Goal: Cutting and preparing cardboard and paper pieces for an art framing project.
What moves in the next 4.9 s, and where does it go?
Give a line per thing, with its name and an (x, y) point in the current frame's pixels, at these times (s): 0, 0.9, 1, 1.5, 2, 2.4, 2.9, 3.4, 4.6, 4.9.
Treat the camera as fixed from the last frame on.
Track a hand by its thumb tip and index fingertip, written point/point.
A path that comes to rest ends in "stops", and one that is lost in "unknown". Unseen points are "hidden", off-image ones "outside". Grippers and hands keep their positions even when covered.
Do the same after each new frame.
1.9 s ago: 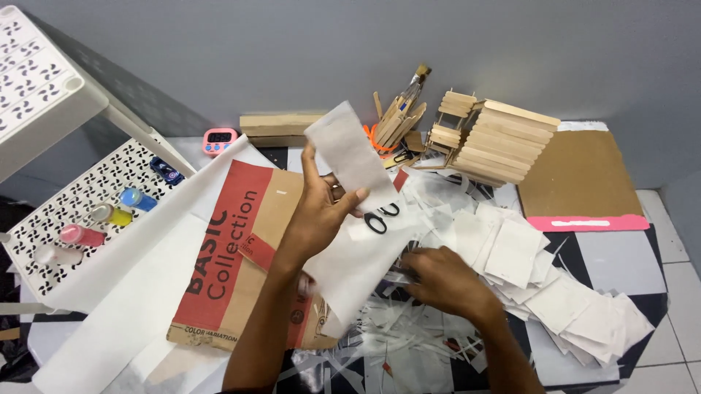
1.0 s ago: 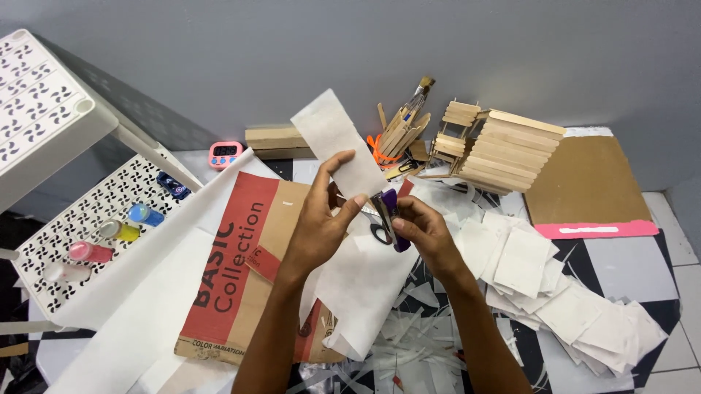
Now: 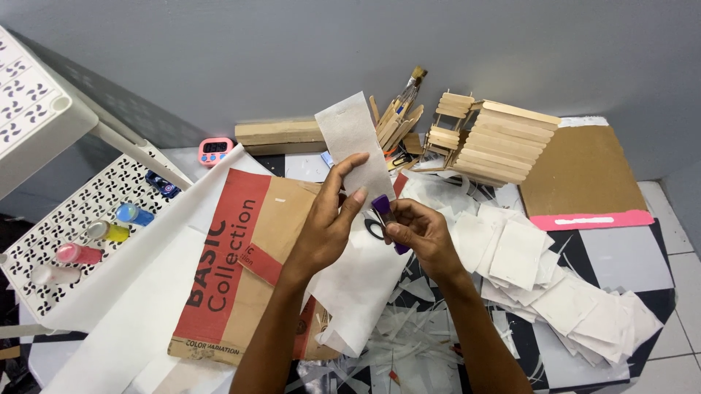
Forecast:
small paper-covered cardboard rectangle: (355, 152) (348, 189) (350, 201) (359, 234) (343, 225) (360, 235) (350, 242) (377, 279) (338, 219) (332, 182)
purple stapler: (390, 223) (406, 279) (407, 282) (421, 292) (388, 292) (392, 282) (412, 277) (420, 260) hidden hidden
black-handled scissors: (368, 219) (368, 219) (368, 219) (368, 219) (368, 219) (368, 219) (368, 219) (368, 219) (384, 219) (380, 233)
left hand: (362, 191)/(365, 156) (392, 242)/(359, 190) (387, 250)/(357, 203) (355, 248)/(347, 226) (341, 238)/(285, 220) (349, 251)/(330, 241) (334, 256)/(321, 242) (373, 261)/(376, 248) (332, 217)/(319, 204) (312, 175)/(315, 168)
right hand: (389, 224)/(382, 213) (384, 259)/(379, 244) (383, 266)/(378, 250) (407, 287)/(403, 270) (384, 287)/(376, 273) (389, 276)/(383, 262) (412, 275)/(405, 255) (397, 266)/(402, 235) (387, 229)/(381, 219) (383, 235)/(379, 222)

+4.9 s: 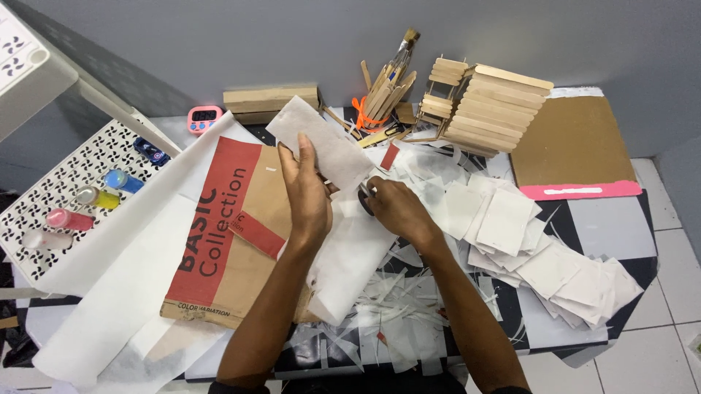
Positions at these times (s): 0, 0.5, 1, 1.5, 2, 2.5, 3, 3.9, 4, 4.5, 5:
small paper-covered cardboard rectangle: (320, 144) (309, 179) (296, 177) (304, 189) (310, 191) (320, 194) (320, 194) (372, 179) (368, 180) (370, 216) (362, 218)
black-handled scissors: (365, 192) (375, 188) (362, 203) (364, 203) (361, 204) (370, 195) (377, 192) (433, 186) (427, 188) (410, 195) (392, 214)
left hand: (298, 137)/(303, 130) (327, 175)/(318, 168) (336, 174)/(320, 169) (348, 185)/(330, 180) (352, 183)/(333, 178) (368, 186)/(349, 178) (365, 194)/(348, 182) (372, 211)/(363, 191) (369, 210)/(359, 192) (372, 210)/(346, 179) (363, 212)/(354, 190)
right hand: (373, 203)/(370, 190) (368, 218)/(364, 207) (362, 247)/(355, 212) (363, 249)/(358, 212) (362, 247)/(359, 213) (367, 241)/(365, 214) (374, 236)/(374, 212) (391, 229)/(405, 207) (384, 231)/(400, 205) (374, 246)/(383, 216) (373, 270)/(377, 227)

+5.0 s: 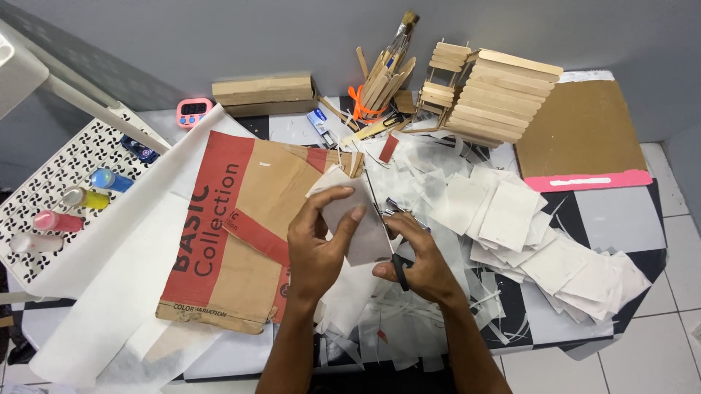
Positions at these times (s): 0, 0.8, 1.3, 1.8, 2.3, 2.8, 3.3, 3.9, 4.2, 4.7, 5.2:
small paper-covered cardboard rectangle: (357, 219) (365, 219) (358, 217) (399, 224) (337, 193) (326, 221) (322, 217) (326, 217) (327, 219) (328, 218) (333, 217)
black-handled scissors: (386, 230) (390, 226) (401, 214) (468, 178) (414, 209) (391, 226) (398, 230) (397, 231) (399, 234) (399, 233) (404, 228)
left hand: (359, 212)/(348, 189) (375, 211)/(367, 187) (365, 212)/(334, 169) (376, 257)/(379, 202) (369, 219)/(361, 202) (375, 216)/(374, 203) (364, 217)/(363, 203) (370, 217)/(367, 202) (372, 219)/(370, 207) stops
right hand: (370, 271)/(374, 226) (371, 266)/(372, 223) (376, 257)/(383, 224) (416, 204)/(436, 180) (386, 248)/(387, 207) (371, 265)/(368, 229) (376, 272)/(371, 228) (372, 268)/(373, 222) (374, 271)/(372, 223) (375, 272)/(373, 226) (376, 268)/(378, 231)

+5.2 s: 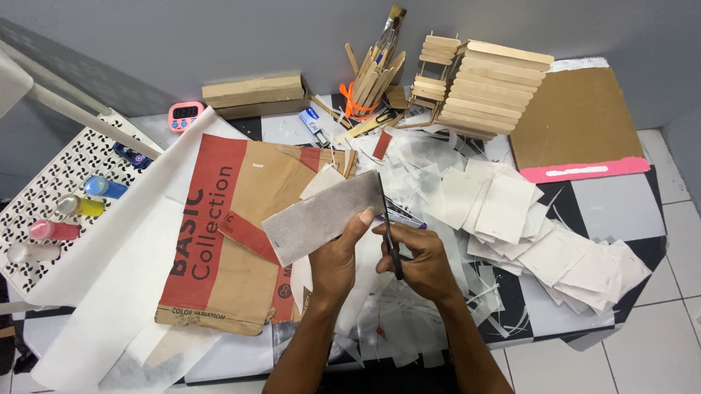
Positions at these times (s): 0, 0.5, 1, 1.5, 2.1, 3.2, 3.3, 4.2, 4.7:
small paper-covered cardboard rectangle: (324, 217) (333, 219) (322, 213) (313, 167) (262, 173) (230, 166) (235, 160) (316, 211) (316, 190)
black-handled scissors: (389, 225) (396, 224) (400, 204) (415, 198) (409, 219) stops
irregular white paper sheet: (363, 265) (363, 265) (363, 265) (363, 265) (335, 261) (342, 218) (347, 202) (375, 155) (371, 151)
left hand: (369, 216)/(364, 200) (378, 217)/(375, 205) (365, 216)/(358, 201) (333, 198)/(320, 188) (281, 197)/(271, 193) (252, 201)/(242, 196) (263, 200)/(253, 193) (288, 207)/(304, 195) (322, 201)/(295, 180)
right hand: (370, 266)/(370, 228) (375, 265)/(376, 226) (383, 235)/(388, 204) (422, 218)/(426, 204) (336, 274)/(331, 236) (392, 162)/(394, 154) (417, 150)/(420, 142) (463, 140)/(475, 122) (456, 148)/(474, 125)

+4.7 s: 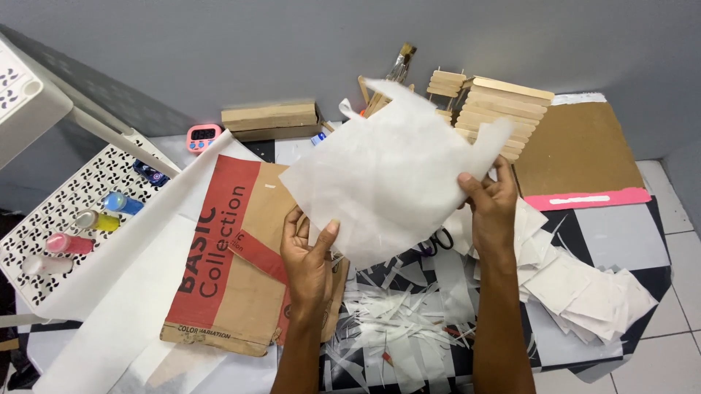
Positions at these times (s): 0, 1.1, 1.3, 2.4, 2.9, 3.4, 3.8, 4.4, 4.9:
small paper-covered cardboard rectangle: (329, 210) (378, 209) (376, 215) (368, 222) (331, 215) (341, 217) (356, 224) stops
irregular white paper sheet: (386, 175) (409, 234) (409, 244) (400, 224) (379, 211) (326, 170) (358, 189) stops
left hand: (335, 221)/(308, 200) (372, 248)/(349, 213) (384, 260)/(370, 224) (353, 236)/(356, 228) (287, 222)/(269, 176) (324, 223)/(304, 187) (346, 232)/(318, 193) (338, 229)/(316, 191) (336, 227)/(310, 189)
right hand: (463, 174)/(480, 152) (391, 184)/(384, 169) (383, 189)/(373, 174) (394, 214)/(388, 207) (368, 230)/(365, 238) (401, 248)/(385, 256) (405, 239)/(396, 219) (386, 236)/(390, 218) (383, 235)/(390, 218)

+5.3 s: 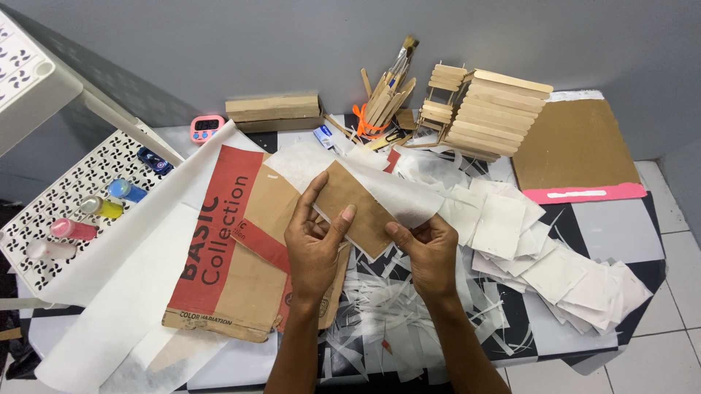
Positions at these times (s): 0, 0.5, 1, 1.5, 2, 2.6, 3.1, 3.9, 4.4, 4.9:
small paper-covered cardboard rectangle: (356, 209) (357, 210) (355, 206) (336, 203) (328, 199) (332, 199) (337, 201) (329, 200) (334, 200) (338, 202)
purple stapler: (409, 235) (409, 235) (409, 235) (409, 235) (392, 229) (385, 255) (392, 252) (397, 240) (386, 246) (389, 243)
irregular white paper sheet: (361, 175) (363, 175) (364, 172) (336, 163) (329, 164) stops
left hand: (344, 214)/(316, 177) (345, 215)/(317, 177) (368, 234)/(332, 177) (347, 228)/(302, 173) (336, 223)/(288, 171) (343, 224)/(300, 172) (345, 225)/(305, 172) (341, 222)/(293, 171) (344, 225)/(303, 173) (345, 226)/(302, 172)
right hand: (383, 222)/(391, 207) (385, 221)/(396, 206) (390, 218)/(401, 203) (410, 220)/(407, 210) (393, 239)/(396, 219) (389, 248)/(376, 235) (394, 241)/(378, 235) (385, 251)/(397, 220) (395, 236)/(378, 233) (396, 233)/(381, 233)

